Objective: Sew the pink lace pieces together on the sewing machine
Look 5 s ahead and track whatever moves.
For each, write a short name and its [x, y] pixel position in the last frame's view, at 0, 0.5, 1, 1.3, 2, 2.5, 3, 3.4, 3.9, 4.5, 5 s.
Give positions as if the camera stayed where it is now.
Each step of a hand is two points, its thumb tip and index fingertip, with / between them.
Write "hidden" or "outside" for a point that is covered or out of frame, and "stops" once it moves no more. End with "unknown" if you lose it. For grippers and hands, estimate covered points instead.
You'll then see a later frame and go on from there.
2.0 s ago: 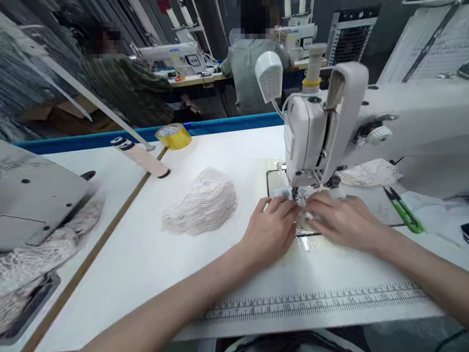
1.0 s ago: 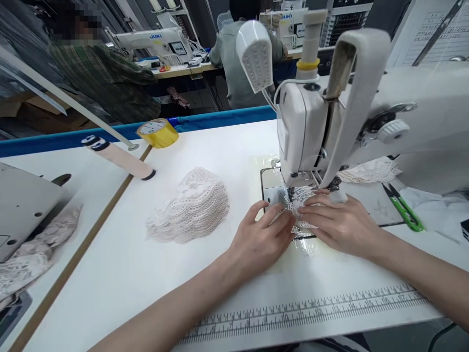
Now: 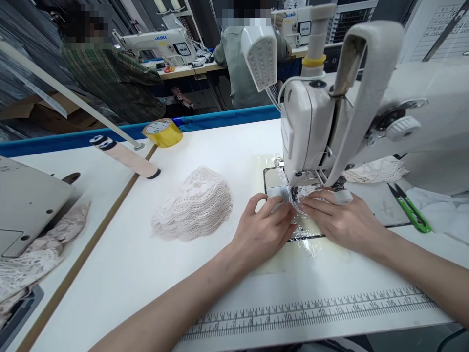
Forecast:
pale pink lace piece: [299, 205] [297, 205] [296, 204] [298, 205] [298, 217] [282, 206] [284, 200] [283, 198] [283, 200] [294, 203] [292, 198]
left hand: [295, 220]/[297, 215] [295, 216]/[296, 211] [294, 210]/[294, 205] [294, 213]/[297, 207] [277, 215]/[279, 210] [286, 209]/[286, 193] [300, 228]/[301, 214] [300, 227]/[300, 213] [296, 226]/[298, 212] [297, 202]/[297, 202] [297, 201]/[298, 205]
right hand: [323, 208]/[301, 206] [320, 207]/[300, 204] [319, 206]/[296, 198] [317, 210]/[298, 196] [337, 203]/[315, 209] [320, 224]/[294, 219] [328, 213]/[304, 210] [324, 214]/[304, 212] [316, 209]/[304, 213] [306, 199]/[304, 198] [306, 198]/[306, 199]

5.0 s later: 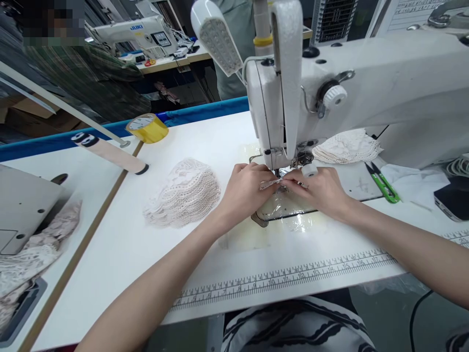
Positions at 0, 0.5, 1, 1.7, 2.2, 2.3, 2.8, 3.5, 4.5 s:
pale pink lace piece: [273, 181] [275, 185] [277, 185] [275, 193] [266, 183] stops
left hand: [278, 183]/[280, 188] [278, 188]/[280, 184] [274, 184]/[276, 185] [276, 193]/[281, 192] [274, 209]/[283, 198] [274, 209]/[284, 197] [275, 204]/[283, 194] [279, 209]/[283, 200] [278, 206]/[280, 196]
right hand: [284, 180]/[287, 182] [283, 179]/[287, 181] [284, 178]/[289, 181] [285, 190]/[286, 193] [293, 197]/[287, 203] [293, 197]/[287, 202] [293, 195]/[286, 200] [296, 192]/[283, 194] [302, 190]/[282, 193]

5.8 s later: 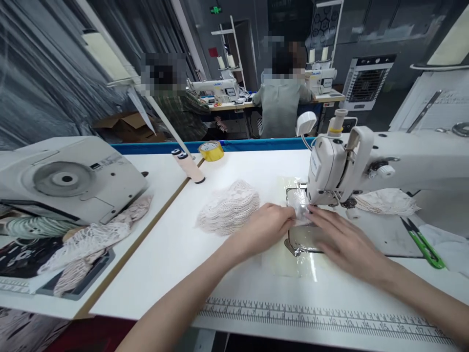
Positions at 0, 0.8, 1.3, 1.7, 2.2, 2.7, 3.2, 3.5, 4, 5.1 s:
pale pink lace piece: [299, 210] [219, 224] [231, 203] hidden hidden hidden hidden hidden hidden hidden
pale pink lace piece: hidden hidden hidden hidden [362, 194] [363, 195] [324, 271] [314, 276] [309, 263] [312, 258]
left hand: [293, 220]/[289, 228] [201, 218]/[203, 226] [219, 189]/[220, 183] unknown
right hand: [319, 241]/[307, 215] [233, 206]/[239, 217] [249, 185]/[250, 185] [310, 231]/[303, 233] [378, 200]/[371, 204] [372, 197]/[366, 203] [359, 286]/[359, 303] [329, 263]/[314, 236] [316, 237]/[318, 240] [330, 252]/[321, 258]

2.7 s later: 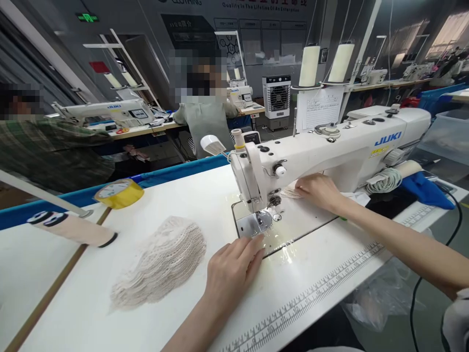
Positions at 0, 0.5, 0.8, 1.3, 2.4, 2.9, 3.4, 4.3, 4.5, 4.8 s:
pale pink lace piece: [293, 190] [275, 278] [271, 287] [266, 275] [265, 269] [261, 293] [275, 267] [274, 254] [273, 249] [272, 246]
left hand: [260, 249]/[263, 239] [265, 248]/[271, 252] [274, 261]/[272, 252] [256, 250]/[255, 243] [259, 253]/[260, 246] [268, 261]/[272, 266] [263, 249]/[267, 240] [268, 247]/[270, 236] [271, 248]/[267, 234] [269, 243]/[265, 232]
right hand: [299, 189]/[297, 195] [300, 275]/[307, 288] [276, 268]/[263, 245] [265, 246]/[268, 248] [279, 255]/[274, 264] [277, 254]/[278, 265] [268, 236]/[271, 239] [281, 231]/[270, 227] [281, 228]/[269, 222] [281, 227]/[268, 220]

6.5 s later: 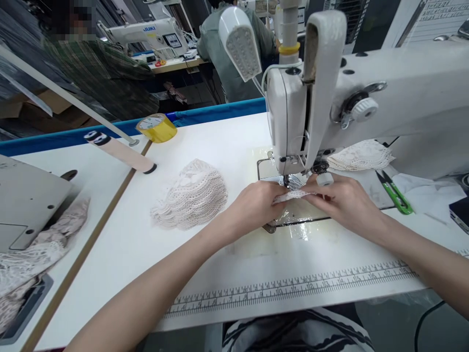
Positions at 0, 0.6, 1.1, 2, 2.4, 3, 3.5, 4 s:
pale pink lace piece: [295, 192] [293, 199] [287, 200] [283, 185] [283, 189] [282, 182] [281, 178] [279, 178]
left hand: [287, 201]/[287, 207] [293, 211]/[292, 216] [283, 224]/[293, 214] [283, 209]/[291, 199] [285, 217]/[292, 206] [284, 212]/[287, 197] [284, 207]/[286, 192] [285, 206]/[286, 190]
right hand: [309, 193]/[304, 199] [305, 206]/[299, 211] [309, 211]/[300, 220] [305, 196]/[293, 198] [298, 204]/[292, 202] [297, 203]/[293, 196] [296, 200]/[291, 188] [295, 198]/[291, 187]

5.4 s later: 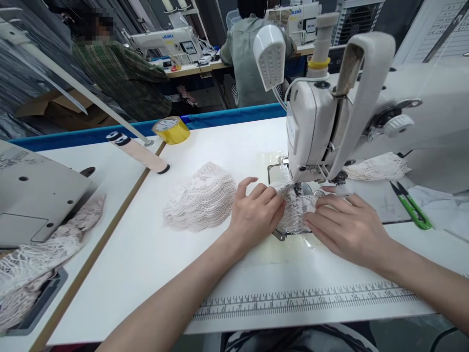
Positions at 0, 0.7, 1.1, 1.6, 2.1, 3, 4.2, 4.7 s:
pale pink lace piece: [295, 210] [300, 205] [303, 221] [306, 220] [306, 218] [305, 206] stops
left hand: [283, 201]/[283, 201] [293, 198]/[292, 189] [294, 211]/[298, 204] [300, 222]/[303, 206] [299, 221]/[303, 205] [309, 245]/[300, 227] [294, 223]/[304, 209] [290, 216]/[299, 205]
right hand: [311, 219]/[306, 220] [303, 226]/[299, 216] [321, 217]/[305, 216] [324, 210]/[306, 199] [320, 208]/[305, 195] [319, 219]/[308, 218] [318, 218]/[306, 218] [317, 216]/[303, 215]

